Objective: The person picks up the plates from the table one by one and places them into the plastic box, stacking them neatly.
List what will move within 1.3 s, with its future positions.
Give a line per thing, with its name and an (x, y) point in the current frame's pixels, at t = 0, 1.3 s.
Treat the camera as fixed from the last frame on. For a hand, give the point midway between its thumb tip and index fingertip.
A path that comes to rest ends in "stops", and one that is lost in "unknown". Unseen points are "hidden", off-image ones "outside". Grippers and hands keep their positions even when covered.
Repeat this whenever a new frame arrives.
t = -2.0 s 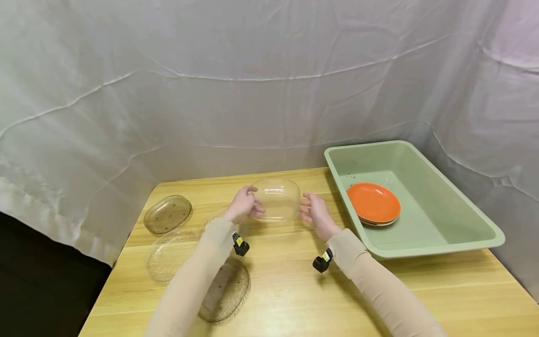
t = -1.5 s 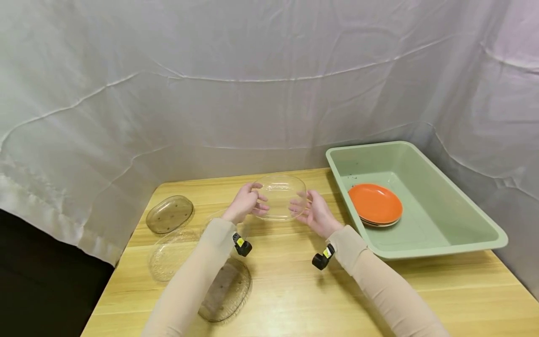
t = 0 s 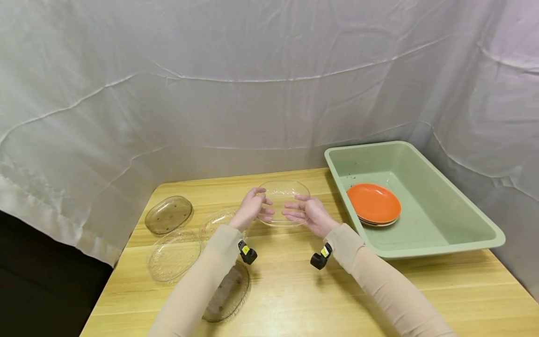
clear smooth plastic plate: (283, 203) (298, 186)
right hand: (298, 200) (316, 190)

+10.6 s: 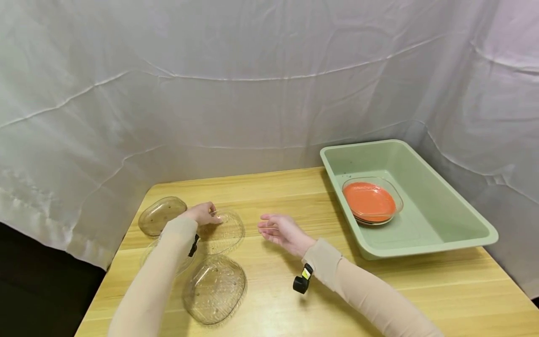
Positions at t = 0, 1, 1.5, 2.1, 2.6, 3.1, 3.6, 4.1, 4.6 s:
clear textured plastic plate: (221, 232) (229, 230) (238, 227) (246, 220) (252, 212) (264, 207) (273, 209) (278, 212) (279, 214)
left hand: (220, 218) (224, 218) (230, 218) (236, 210) (240, 203) (250, 201) (257, 202) (260, 203) (263, 206)
right hand: (265, 221) (267, 224) (270, 224) (280, 220) (289, 216) (293, 206) (296, 200) (295, 200) (293, 206)

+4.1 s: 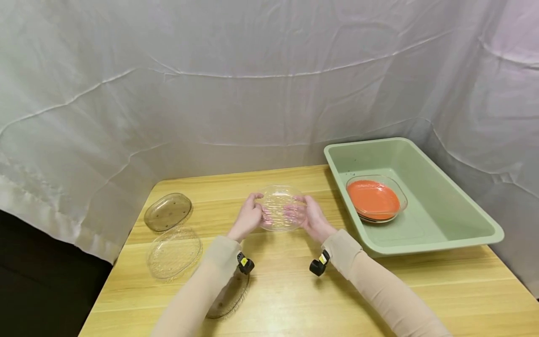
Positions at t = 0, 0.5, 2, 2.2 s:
clear textured plastic plate: (281, 209) (282, 211) (290, 198) (292, 192)
left hand: (264, 200) (267, 204) (262, 182) (262, 179)
right hand: (298, 198) (297, 204) (305, 192) (307, 187)

